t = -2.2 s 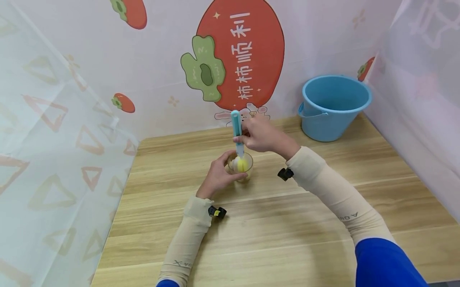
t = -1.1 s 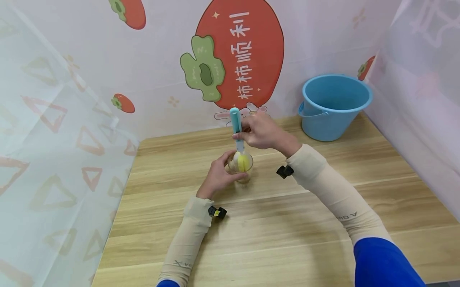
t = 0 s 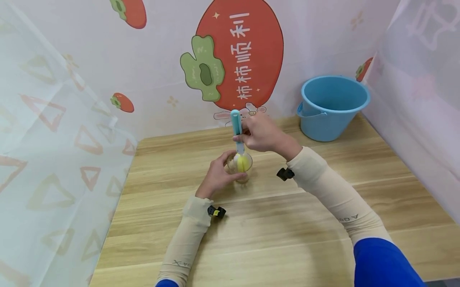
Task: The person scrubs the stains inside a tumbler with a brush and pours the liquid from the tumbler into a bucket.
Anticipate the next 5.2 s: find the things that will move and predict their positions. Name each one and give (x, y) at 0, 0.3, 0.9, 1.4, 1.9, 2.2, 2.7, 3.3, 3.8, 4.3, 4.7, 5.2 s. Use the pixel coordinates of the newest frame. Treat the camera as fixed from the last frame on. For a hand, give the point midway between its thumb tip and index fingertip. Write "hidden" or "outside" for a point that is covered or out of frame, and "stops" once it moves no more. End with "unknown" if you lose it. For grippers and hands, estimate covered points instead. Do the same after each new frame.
right hand: (235, 137) (233, 130) (231, 132) (226, 136) (226, 135) (226, 134) (226, 133) (227, 133) (228, 134) (229, 132) stops

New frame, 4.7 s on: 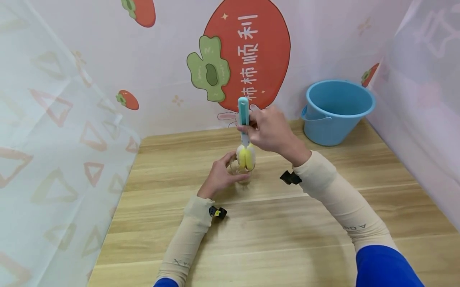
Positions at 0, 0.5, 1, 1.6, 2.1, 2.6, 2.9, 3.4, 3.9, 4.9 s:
sponge cup brush with teal handle: (244, 133) (244, 134) (242, 137) (242, 145) (242, 145) (238, 145) (239, 144) (242, 135) (238, 146) (243, 135)
right hand: (236, 129) (236, 130) (235, 135) (234, 143) (235, 143) (233, 144) (234, 143) (235, 131) (233, 147) (236, 133)

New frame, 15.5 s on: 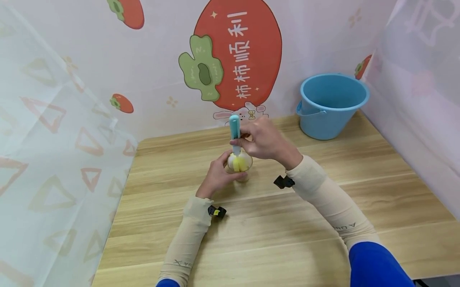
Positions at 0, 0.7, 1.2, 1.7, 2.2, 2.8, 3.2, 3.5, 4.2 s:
sponge cup brush with teal handle: (236, 143) (245, 159) (258, 171) (259, 177) (261, 184) (263, 186) (267, 178) (275, 157) (274, 145)
right hand: (230, 143) (241, 162) (253, 176) (257, 186) (262, 192) (265, 193) (269, 187) (278, 165) (276, 149)

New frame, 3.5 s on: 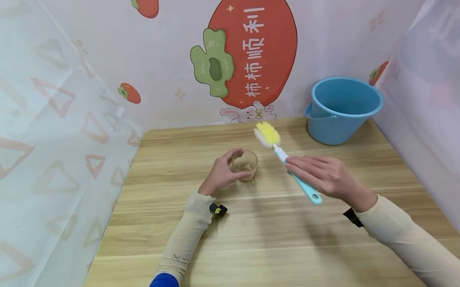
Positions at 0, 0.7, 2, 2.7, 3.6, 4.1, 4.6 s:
sponge cup brush with teal handle: (287, 162) (282, 147) (279, 161) stops
right hand: (289, 170) (284, 152) (281, 171) (289, 136) (372, 81) (368, 95) (367, 95)

